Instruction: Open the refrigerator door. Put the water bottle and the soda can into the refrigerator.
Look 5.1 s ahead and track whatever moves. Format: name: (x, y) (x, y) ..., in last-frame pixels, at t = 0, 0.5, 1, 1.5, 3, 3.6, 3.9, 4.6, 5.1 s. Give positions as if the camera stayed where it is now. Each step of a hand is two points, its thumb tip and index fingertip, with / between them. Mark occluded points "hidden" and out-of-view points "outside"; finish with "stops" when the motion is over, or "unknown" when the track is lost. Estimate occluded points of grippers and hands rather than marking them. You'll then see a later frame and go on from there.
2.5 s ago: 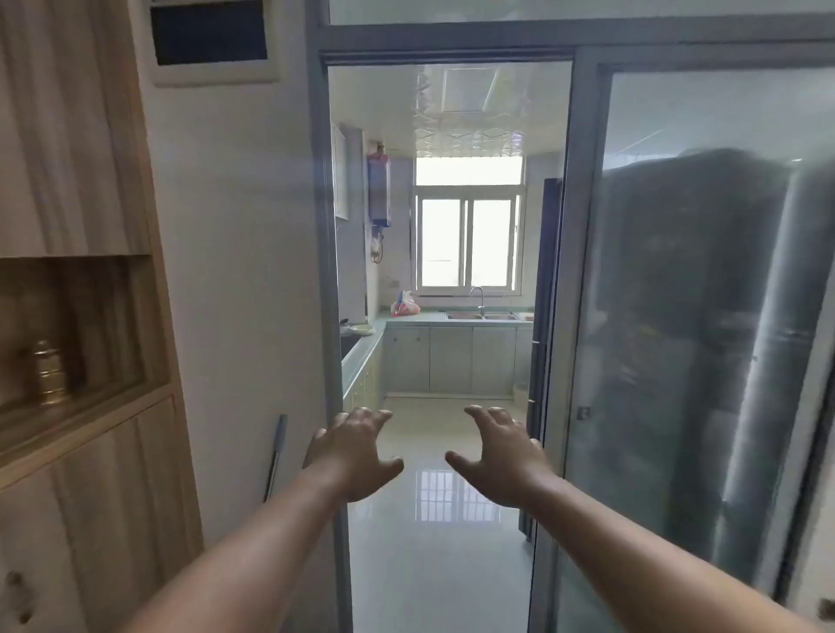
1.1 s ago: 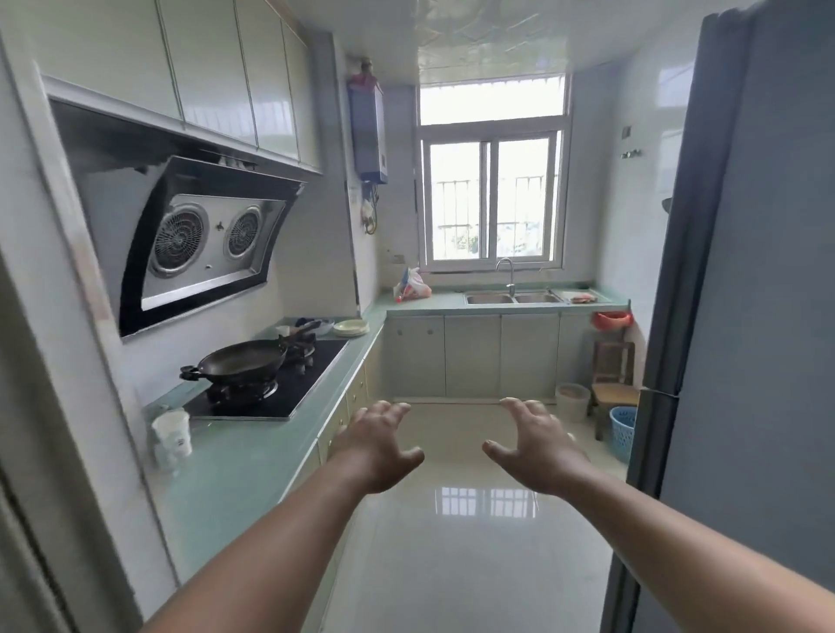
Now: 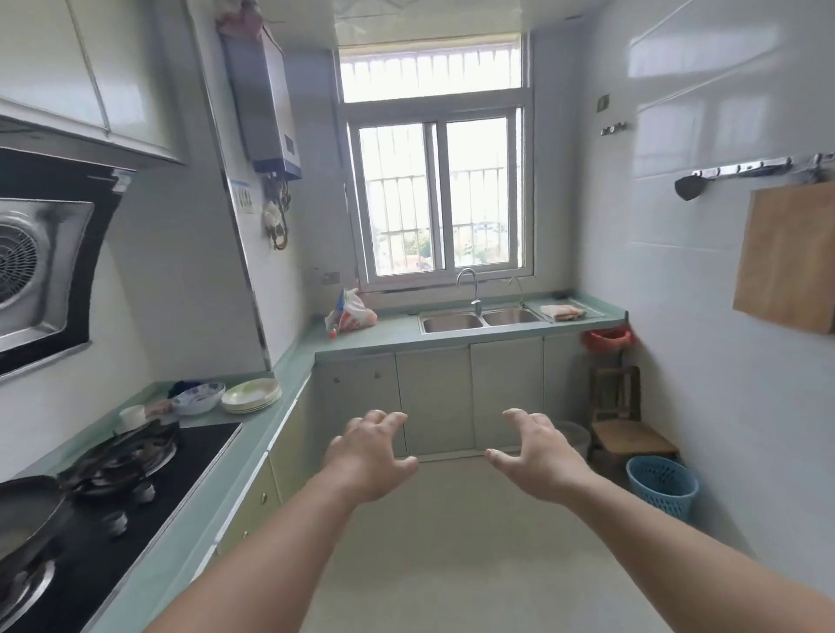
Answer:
upper refrigerator door: outside outside outside outside outside (769, 200) (696, 215) (634, 209) (684, 197)
left hand: (418, 450)/(406, 407) (551, 358)/(546, 333) (659, 329)/(668, 310) (818, 332)/outside outside (702, 300)/(717, 309) (725, 313)/(739, 314) (632, 355)/(634, 363) (623, 390)/(609, 405)
right hand: (485, 445)/(504, 406) (592, 364)/(610, 343) (708, 338)/(740, 328) outside outside (702, 272)/(720, 269) (630, 275)/(644, 275) (574, 319)/(574, 329) (506, 367)/(526, 384)

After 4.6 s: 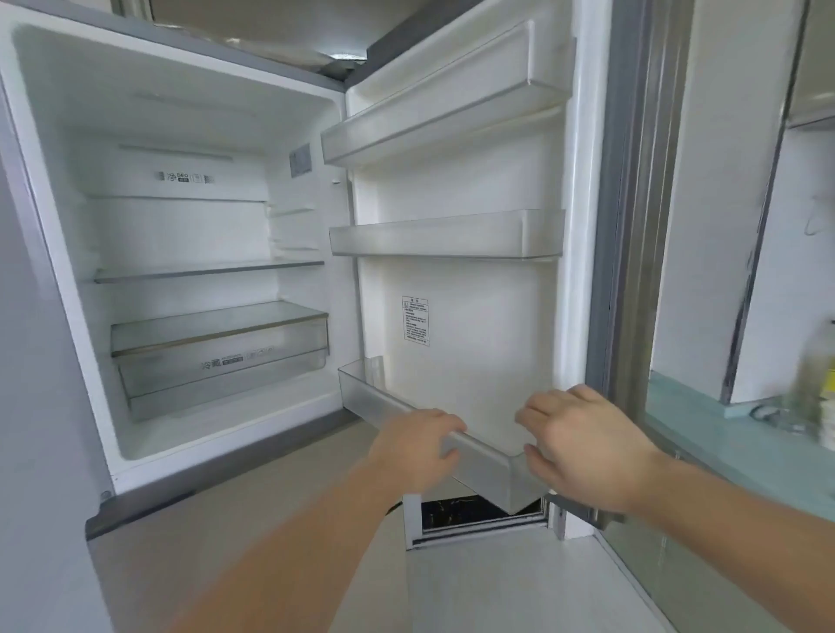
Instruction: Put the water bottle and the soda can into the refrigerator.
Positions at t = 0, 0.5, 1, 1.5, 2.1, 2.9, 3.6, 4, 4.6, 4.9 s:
upper refrigerator door: (489, 255) (489, 242) (480, 240) (475, 246) (574, 283) hidden hidden hidden hidden hidden
left hand: (458, 444)/(465, 425) (495, 385)/(506, 388) (507, 362)/(518, 366) (537, 363)/(544, 349) outside unknown
right hand: (531, 442)/(531, 437) (599, 402)/(573, 402) (596, 381)/(587, 375) (602, 378)/(603, 359) outside unknown

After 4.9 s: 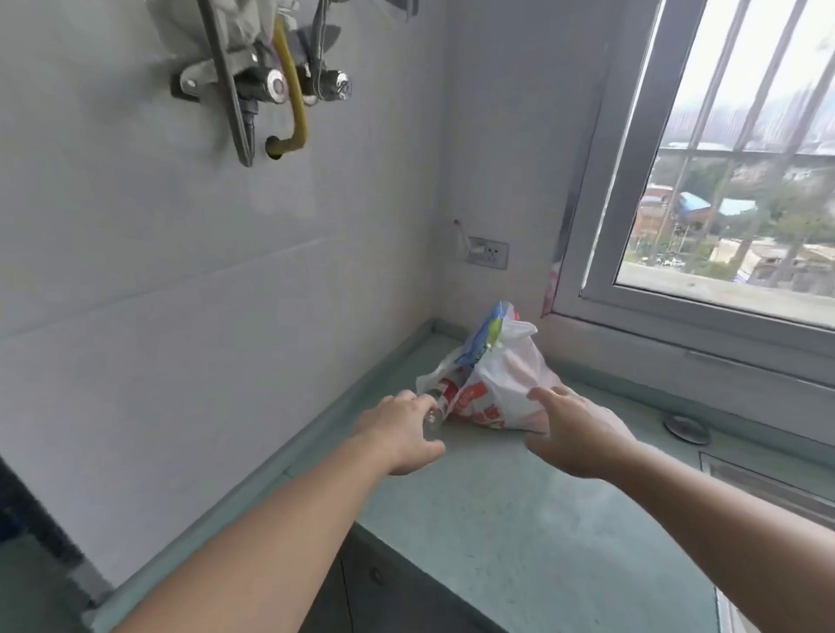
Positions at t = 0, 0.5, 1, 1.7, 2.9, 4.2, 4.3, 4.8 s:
water bottle with red cap: (444, 397) (444, 397) (436, 406) (442, 390) (443, 353) (448, 342) (450, 332) (537, 327)
purple and blue soda can: hidden hidden hidden (458, 359) hidden (475, 336) (479, 328) (608, 340)
left hand: (441, 440)/(437, 404) (447, 402)/(447, 397) (455, 404)/(439, 381) (454, 374)/(448, 368) (456, 356)/(447, 338) (464, 337)/(452, 319) (466, 325)/(456, 310) (570, 314)/(554, 292)
right hand: (524, 429)/(523, 386) (467, 386)/(473, 376) (463, 387)/(457, 380) (471, 385)/(475, 373) (472, 376)/(472, 373) (472, 328)/(490, 313) (481, 311)/(491, 310) (605, 308)/(579, 325)

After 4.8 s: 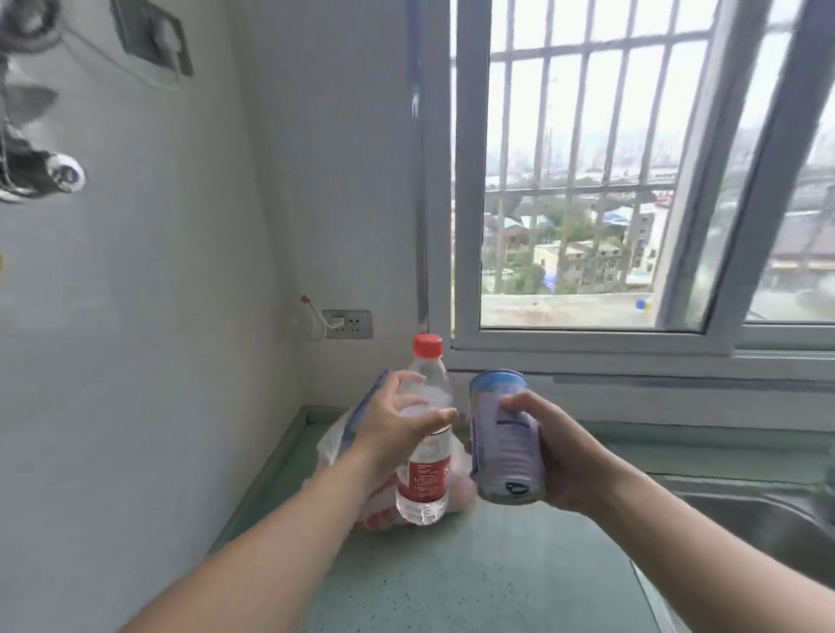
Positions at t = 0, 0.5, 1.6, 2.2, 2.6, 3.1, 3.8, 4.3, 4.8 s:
water bottle with red cap: (424, 437) outside hidden hidden hidden hidden hidden hidden hidden
purple and blue soda can: (505, 437) outside hidden hidden hidden hidden hidden hidden hidden
left hand: (457, 416)/(430, 384) outside unknown
right hand: (493, 404)/(469, 423) outside unknown

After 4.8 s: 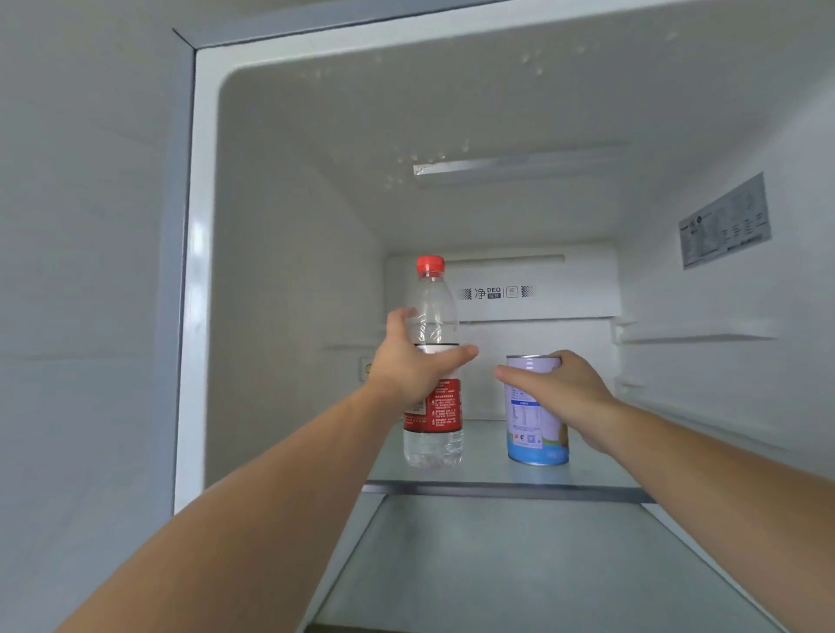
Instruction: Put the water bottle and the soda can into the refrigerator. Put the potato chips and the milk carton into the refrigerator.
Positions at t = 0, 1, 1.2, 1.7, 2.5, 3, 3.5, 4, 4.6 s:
water bottle with red cap: (432, 368) (420, 360) (421, 361) (420, 360) (392, 370) (392, 370) hidden hidden hidden
purple and blue soda can: (538, 409) (482, 393) (473, 391) (471, 389) (445, 406) (445, 406) hidden hidden hidden
left hand: (478, 347)/(421, 312) (441, 375)/(405, 359) (440, 374)/(406, 359) (442, 378)/(410, 365) (485, 458)/(480, 431) unknown
right hand: (492, 369)/(525, 371) (459, 394)/(482, 382) (450, 390)/(477, 377) (455, 392)/(487, 375) (538, 466)/(562, 433) unknown

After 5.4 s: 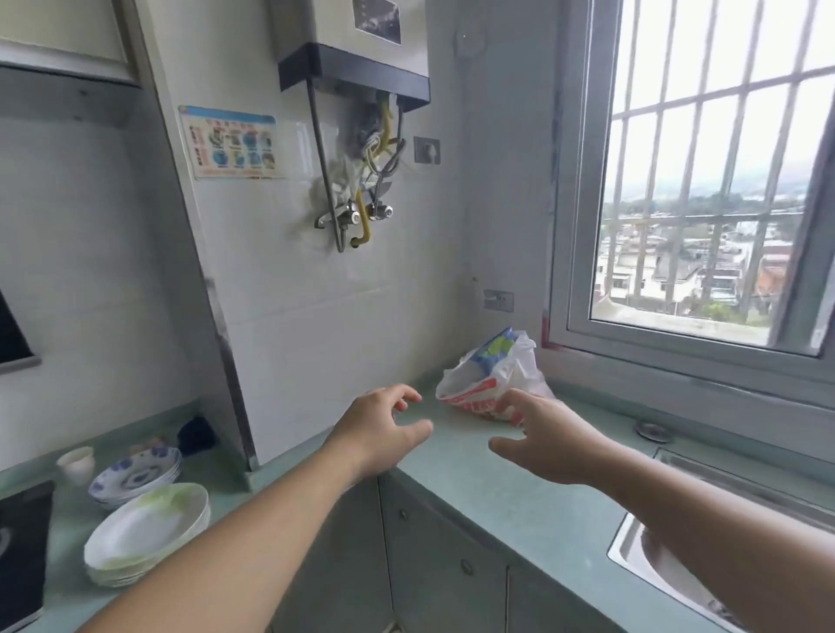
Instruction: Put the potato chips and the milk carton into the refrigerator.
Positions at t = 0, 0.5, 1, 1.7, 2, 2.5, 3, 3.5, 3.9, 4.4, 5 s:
blue Lay's potato chip bag: (493, 351) (493, 351) (493, 351) (493, 351) (494, 349) (502, 353) (496, 345) (483, 330) (472, 338) (471, 348) (478, 332)
small white milk carton: hidden hidden hidden hidden hidden hidden hidden hidden (501, 364) (494, 367) (501, 337)
left hand: (429, 419)/(423, 397) (443, 366)/(440, 360) (456, 356)/(453, 351) (477, 363)/(478, 362) (490, 358)/(480, 356) (506, 362)/(499, 362) (497, 350)/(491, 342) (485, 328)/(480, 323) (474, 340)/(469, 331) (473, 348)/(468, 339) (486, 327)/(478, 322)
right hand: (486, 436)/(493, 404) (482, 375)/(489, 364) (479, 353)/(486, 348) (486, 349)/(488, 348) (502, 362)/(506, 367) (515, 385)/(521, 384) (526, 384)/(524, 386) (510, 376)/(514, 376) (488, 363)/(502, 362) (485, 367)/(494, 363) (502, 328)/(509, 330)

